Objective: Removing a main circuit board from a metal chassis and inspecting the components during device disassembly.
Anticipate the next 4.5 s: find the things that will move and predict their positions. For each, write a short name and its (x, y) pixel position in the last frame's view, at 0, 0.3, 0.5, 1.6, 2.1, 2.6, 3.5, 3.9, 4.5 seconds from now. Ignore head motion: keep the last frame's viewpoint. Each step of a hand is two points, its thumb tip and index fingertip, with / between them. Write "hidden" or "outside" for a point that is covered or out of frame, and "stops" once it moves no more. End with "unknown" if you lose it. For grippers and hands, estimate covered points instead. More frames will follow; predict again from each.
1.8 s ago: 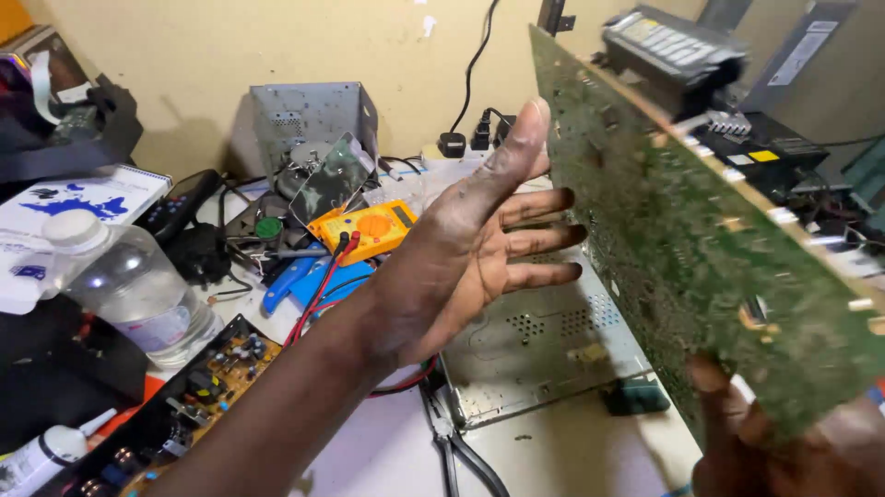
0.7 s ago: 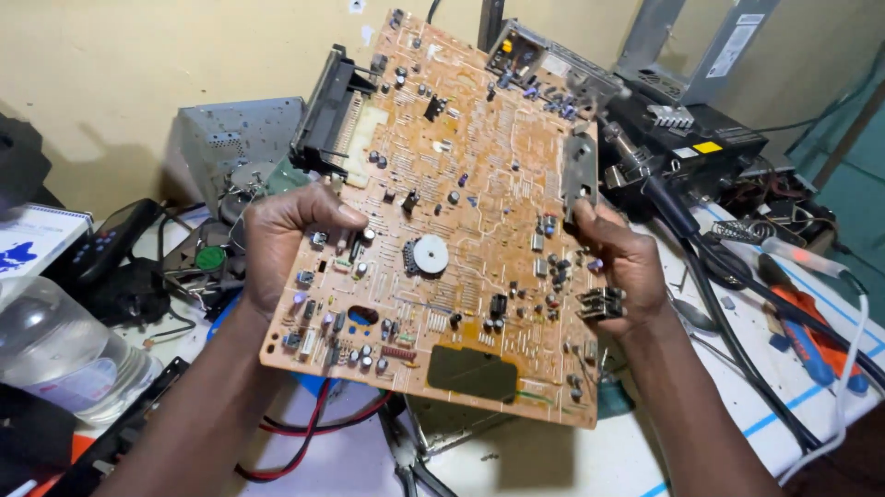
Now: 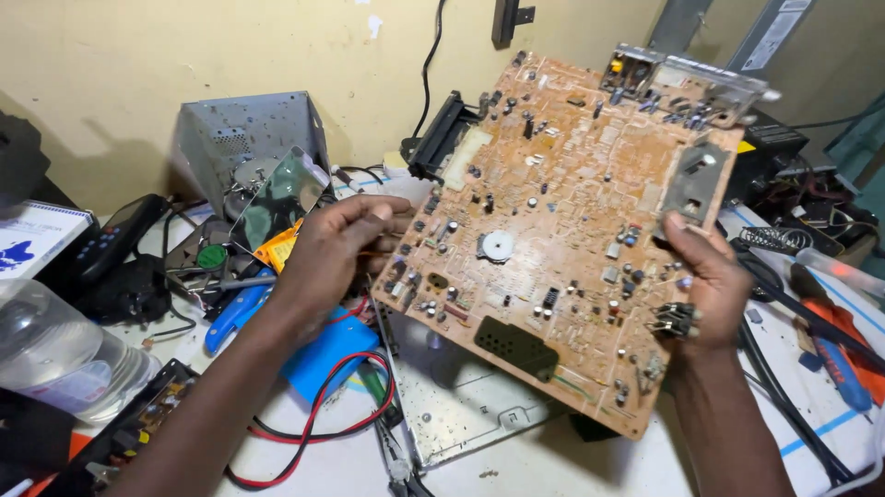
large brown and green circuit board: (564, 237) (655, 197) (675, 195) (705, 197) (602, 233) (566, 247) (495, 230) (499, 258) (501, 267)
left hand: (386, 225)/(413, 212) (417, 297)/(418, 269) (418, 290)/(419, 285) (520, 241)/(525, 253) (332, 308)/(347, 310) (330, 314)/(338, 308) (399, 246)/(390, 239) (392, 260)/(390, 250) (403, 273)/(402, 252)
right hand: (671, 225)/(670, 215) (754, 228)/(775, 215) (777, 233)/(797, 225) (813, 232)/(820, 242) (685, 236)/(687, 229) (638, 239)/(644, 232) (659, 219)/(632, 223) (693, 220)/(674, 233) (651, 249)/(675, 247)

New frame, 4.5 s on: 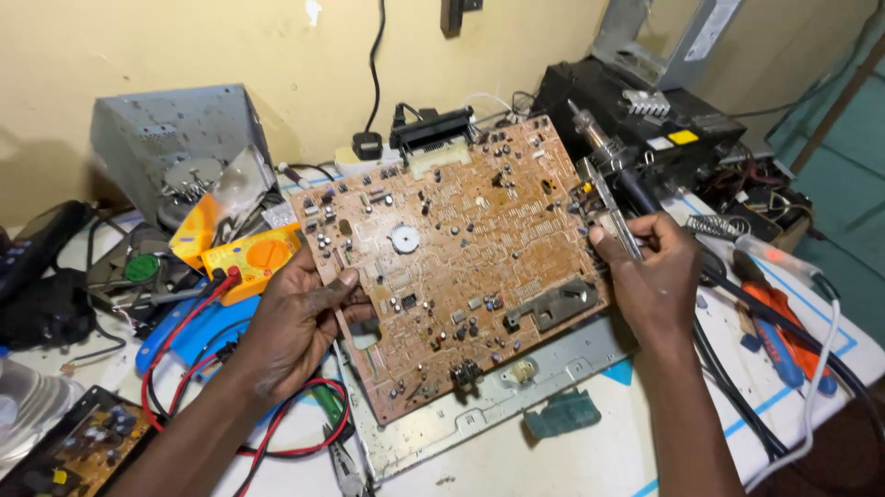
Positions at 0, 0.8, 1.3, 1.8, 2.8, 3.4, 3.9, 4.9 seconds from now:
large brown and green circuit board: (454, 260) (460, 258) (455, 259) (458, 261) (462, 282) (468, 290) (477, 300) (491, 327)
left hand: (352, 271)/(352, 248) (356, 273)/(357, 235) (358, 272)/(361, 237) (353, 273)/(334, 235) (355, 285)/(331, 245) (344, 302)/(340, 288) (355, 324)/(342, 316) (372, 294)/(362, 255)
right hand: (600, 235)/(623, 233) (600, 231)/(626, 232) (600, 230)/(628, 237) (595, 233)/(623, 234) (580, 250)/(607, 255) (578, 252)/(602, 260) (592, 258)/(617, 263) (603, 244)/(617, 244)

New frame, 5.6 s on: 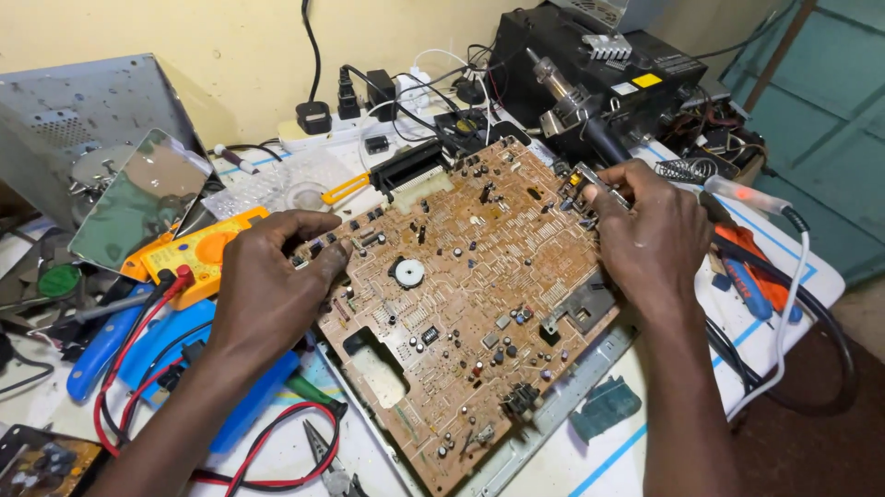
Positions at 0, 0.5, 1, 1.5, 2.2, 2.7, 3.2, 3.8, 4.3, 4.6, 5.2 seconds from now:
large brown and green circuit board: (463, 301) (484, 324) (485, 333) (487, 330) (484, 336) (472, 329) (455, 323) (455, 318) (466, 326) (468, 332) (476, 330)
flat silver metal chassis plate: (546, 414) (399, 401) (400, 408) (399, 404) (399, 410) (381, 405) (385, 465) (385, 465) (385, 465) (373, 411) (339, 471)
left hand: (333, 252)/(335, 221) (360, 289)/(367, 258) (361, 281)/(367, 254) (366, 281)/(366, 264) (360, 287)/(361, 278) (351, 278)/(350, 266) (443, 353)/(438, 289) (477, 416)/(499, 378) (383, 293)/(353, 235) (372, 272)/(350, 232) (420, 314)/(389, 275)
right hand: (603, 194)/(603, 185) (611, 217)/(611, 207) (610, 240)/(613, 231) (611, 239)/(609, 230) (605, 240)/(605, 230) (571, 229)/(588, 234) (553, 217)/(560, 212) (562, 231)/(573, 208) (581, 381)/(580, 360) (565, 389)/(567, 363) (610, 379)/(598, 349)

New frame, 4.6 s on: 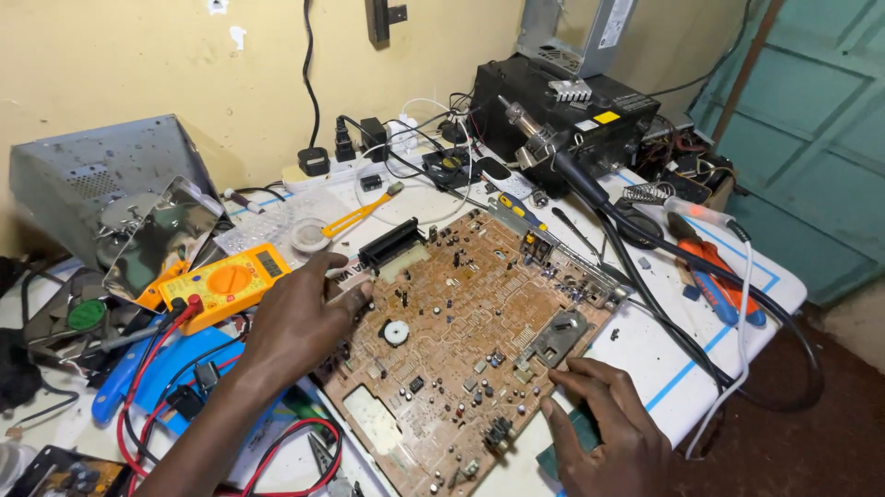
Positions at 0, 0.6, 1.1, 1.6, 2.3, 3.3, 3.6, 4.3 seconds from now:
large brown and green circuit board: (456, 348) (462, 344) (439, 348) (394, 325) (396, 366) (479, 376) (452, 339) (448, 288)
flat silver metal chassis plate: (369, 421) (338, 474) (312, 334) (286, 193) (286, 383) (307, 390) (298, 361) (320, 327)
small dark green plastic cover: (574, 439) (574, 439) (616, 361) (623, 361) (600, 365) hidden hidden hidden
left hand: (367, 296)/(346, 261) (407, 326)/(382, 297) (378, 356)/(366, 328) (356, 341)/(315, 331) (236, 234)/(354, 277) (423, 418)/(459, 415) unknown
right hand: (547, 396)/(549, 373) (588, 385)/(577, 359) (612, 296)/(597, 284) (610, 380)/(606, 364) (531, 421)/(515, 366) (531, 295)/(483, 272) (478, 247)/(445, 230) (476, 245)/(471, 229)

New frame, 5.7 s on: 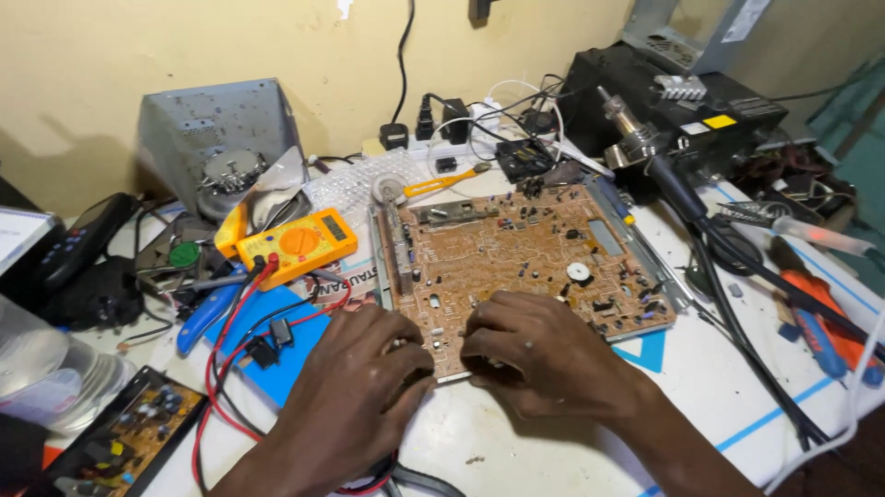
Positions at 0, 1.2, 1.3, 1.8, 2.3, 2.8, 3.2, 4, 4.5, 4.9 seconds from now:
large brown and green circuit board: (519, 276) (501, 284) (499, 289) (502, 286) (500, 287) (503, 288) (504, 283) (508, 286) (513, 293) (513, 293)
flat silver metal chassis plate: (383, 269) (382, 355) stops
left hand: (437, 383)/(431, 369) (395, 265)/(390, 217) (396, 261)/(391, 220) (397, 248)/(401, 222) (396, 244)/(393, 210) (396, 239)/(375, 207) (388, 250)/(368, 206) (392, 252)/(372, 205) (392, 260)/(373, 214) (406, 245)/(374, 202)
right hand: (468, 373)/(468, 357) (618, 241)/(596, 226) (616, 242)/(598, 226) (571, 207)/(563, 195) (596, 238)/(586, 231) (598, 234)/(580, 220) (603, 236)/(572, 214) (603, 243)/(573, 216) stops

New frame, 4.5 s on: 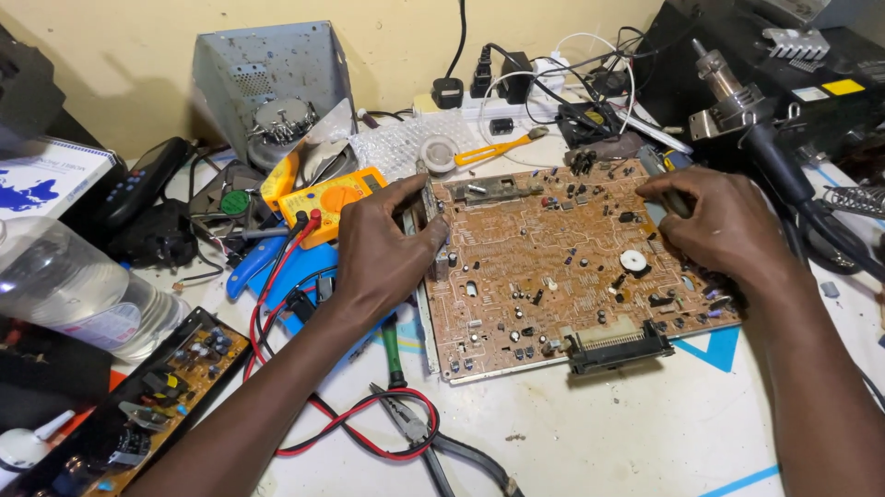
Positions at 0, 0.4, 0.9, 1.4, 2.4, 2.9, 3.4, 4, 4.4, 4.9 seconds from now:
left hand: (441, 223)/(425, 173) (459, 208)/(426, 160) (448, 220)/(426, 163) (443, 217)/(425, 160) (439, 214)/(425, 157) (437, 213)/(421, 158) (441, 220)/(421, 161) (441, 199)/(426, 166) (403, 159)/(397, 134) (378, 149)/(383, 133)

